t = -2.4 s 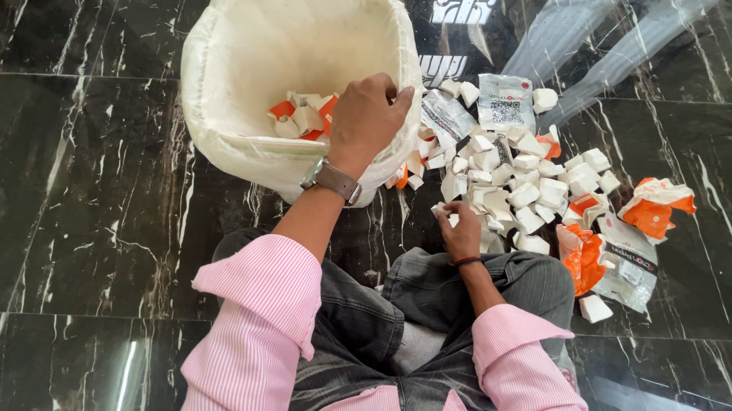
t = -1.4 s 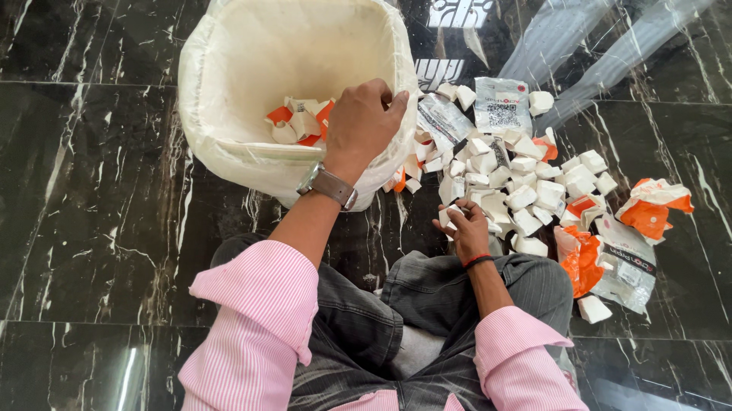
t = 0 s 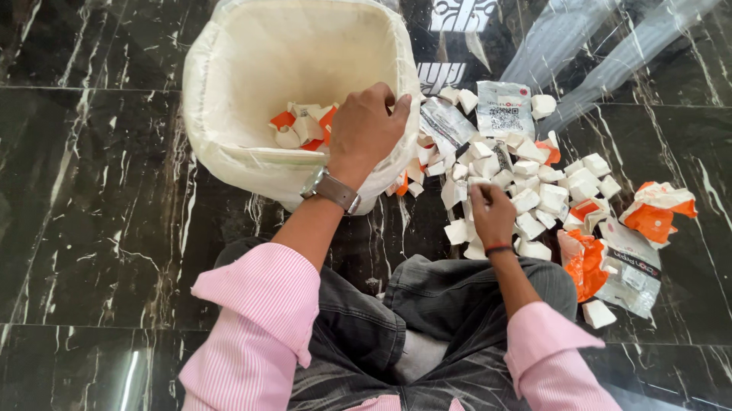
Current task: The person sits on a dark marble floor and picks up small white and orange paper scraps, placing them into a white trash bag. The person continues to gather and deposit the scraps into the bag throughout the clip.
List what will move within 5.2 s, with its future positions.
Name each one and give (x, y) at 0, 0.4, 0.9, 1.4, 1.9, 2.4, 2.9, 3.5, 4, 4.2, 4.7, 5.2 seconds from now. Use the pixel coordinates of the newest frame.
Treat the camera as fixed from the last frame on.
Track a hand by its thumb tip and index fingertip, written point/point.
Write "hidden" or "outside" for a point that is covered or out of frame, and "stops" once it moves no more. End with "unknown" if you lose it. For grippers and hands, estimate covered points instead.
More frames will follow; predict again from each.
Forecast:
white paper scrap: (456, 232) (455, 228) (460, 226) (464, 228) (426, 234) (423, 235) (444, 213) (417, 26) hidden hidden hidden hidden
left hand: (409, 99)/(391, 112) (408, 96)/(389, 109) (409, 97)/(391, 110) (411, 96)/(392, 109) (411, 98)/(392, 111) (413, 96)/(393, 110) (411, 95)/(394, 109) (406, 97)/(391, 106) (402, 118)/(392, 117) (400, 115)/(394, 115) (356, 144)/(332, 139) (313, 133)/(282, 147)
right hand: (474, 189)/(477, 187) (444, 239)/(467, 223) (460, 234)/(473, 218) (482, 209)/(485, 204) (436, 229)/(438, 216) (414, 249)/(431, 216) (445, 215)/(448, 200) (421, 45)/(446, 10) (342, 51)/(365, 15) (387, 42)/(384, 36) (499, 201)/(511, 195) (470, 236)/(475, 222)

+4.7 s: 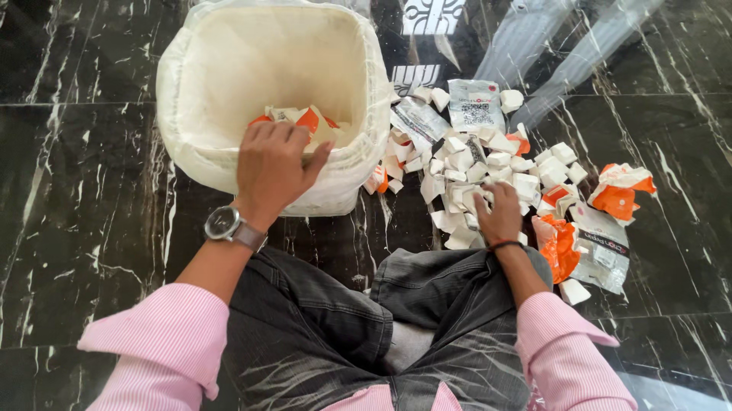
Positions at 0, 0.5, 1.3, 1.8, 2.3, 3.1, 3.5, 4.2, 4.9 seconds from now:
white bin lined with a trash bag: (274, 105) (278, 108) (297, 107) stops
small white paper scrap: hidden (458, 219) (455, 118) (330, 57) hidden hidden hidden hidden hidden
folded white paper piece: hidden hidden hidden hidden hidden (441, 218) (438, 209) (423, 227) (465, 82)
left hand: (329, 141)/(306, 139) (287, 133)/(258, 149) (309, 134)/(293, 157) (297, 135)/(289, 152) (298, 135)/(288, 155) (296, 132)/(287, 154) (299, 133)/(290, 154) stops
right hand: (474, 194)/(486, 187) (450, 230)/(455, 217) (448, 125)/(462, 102) (325, 78)/(331, 29) (417, 150)/(437, 119) (438, 220)/(446, 209) (455, 205)/(457, 200) (437, 220)/(437, 221) (486, 98)/(484, 100)

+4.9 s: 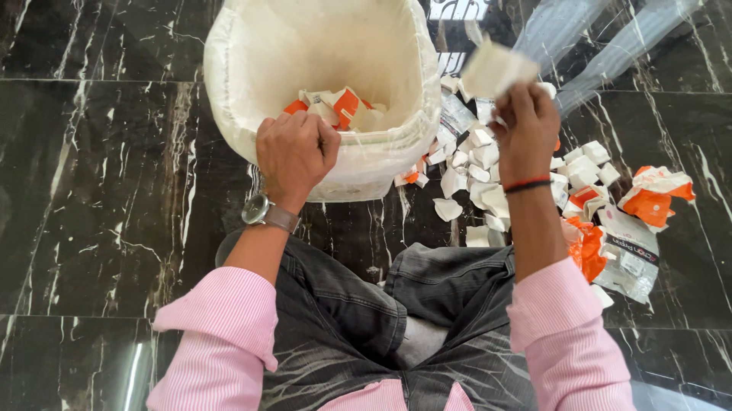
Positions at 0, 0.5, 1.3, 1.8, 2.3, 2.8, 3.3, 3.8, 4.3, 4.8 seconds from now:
folded white paper piece: (496, 71) (330, 115) hidden hidden hidden hidden hidden hidden hidden hidden
curved white paper scrap: (447, 209) (447, 209) (453, 181) (372, 47) hidden hidden hidden hidden hidden hidden
flat white paper scrap: (478, 236) (478, 236) (478, 236) (478, 236) (478, 236) (478, 236) (466, 212) (477, 202) (478, 199) (485, 203)
right hand: (517, 88)/(515, 90) (491, 111)/(485, 112) (460, 175)/(469, 171) (396, 45)/(374, 32) (393, 62)/(392, 16) (482, 222)/(478, 211) (476, 209)/(480, 201) (484, 209)/(490, 195) (475, 211)/(477, 204) (471, 217)/(469, 218)

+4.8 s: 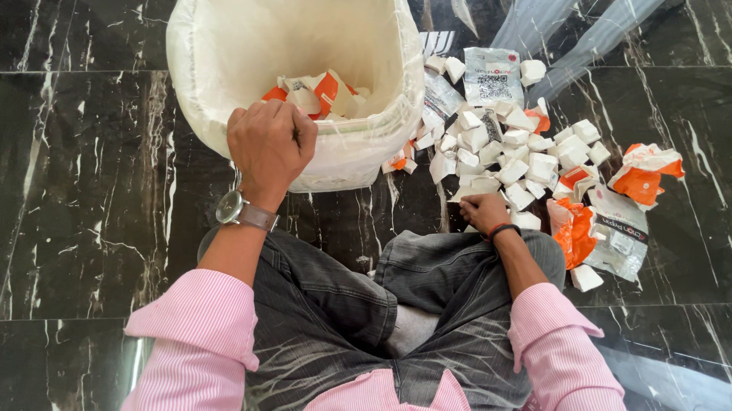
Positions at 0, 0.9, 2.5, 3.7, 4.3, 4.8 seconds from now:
flat white paper scrap: (475, 190) (449, 197) hidden hidden hidden hidden

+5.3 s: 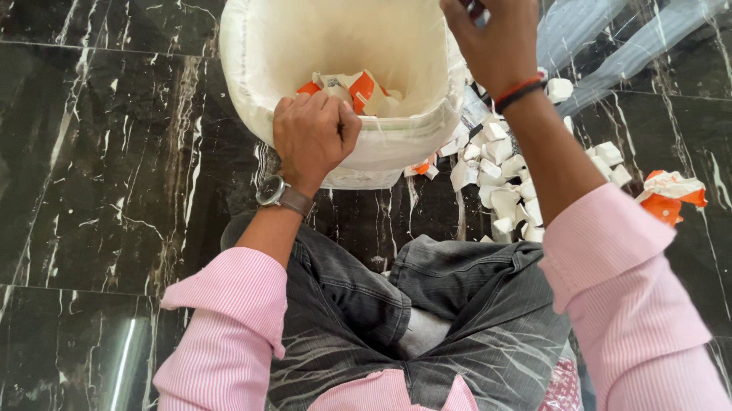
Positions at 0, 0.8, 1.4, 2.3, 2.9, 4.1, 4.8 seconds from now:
white paper chunk: hidden hidden hidden hidden hidden (387, 261) (502, 96)

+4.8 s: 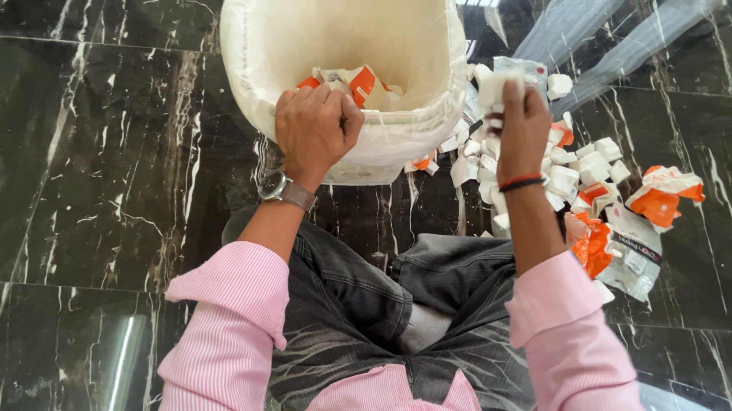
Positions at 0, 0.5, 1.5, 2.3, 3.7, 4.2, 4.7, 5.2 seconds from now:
white paper chunk: (498, 89) (354, 97) hidden hidden hidden hidden hidden hidden
wide white paper scrap: hidden hidden (497, 200) (506, 152) (360, 106) stops
crumpled white paper scrap: hidden hidden hidden hidden hidden hidden (500, 186) (526, 150)
left hand: (349, 96)/(335, 119) (346, 95)/(334, 117) (333, 94)/(320, 123) (332, 97)/(320, 123) stops
right hand: (511, 87)/(500, 91) (384, 60)/outside (485, 212)/(516, 193) (520, 154)/(523, 154) (485, 203)/(510, 177) (489, 204)/(501, 187) (487, 198)/(491, 191) (520, 153)/(528, 154)

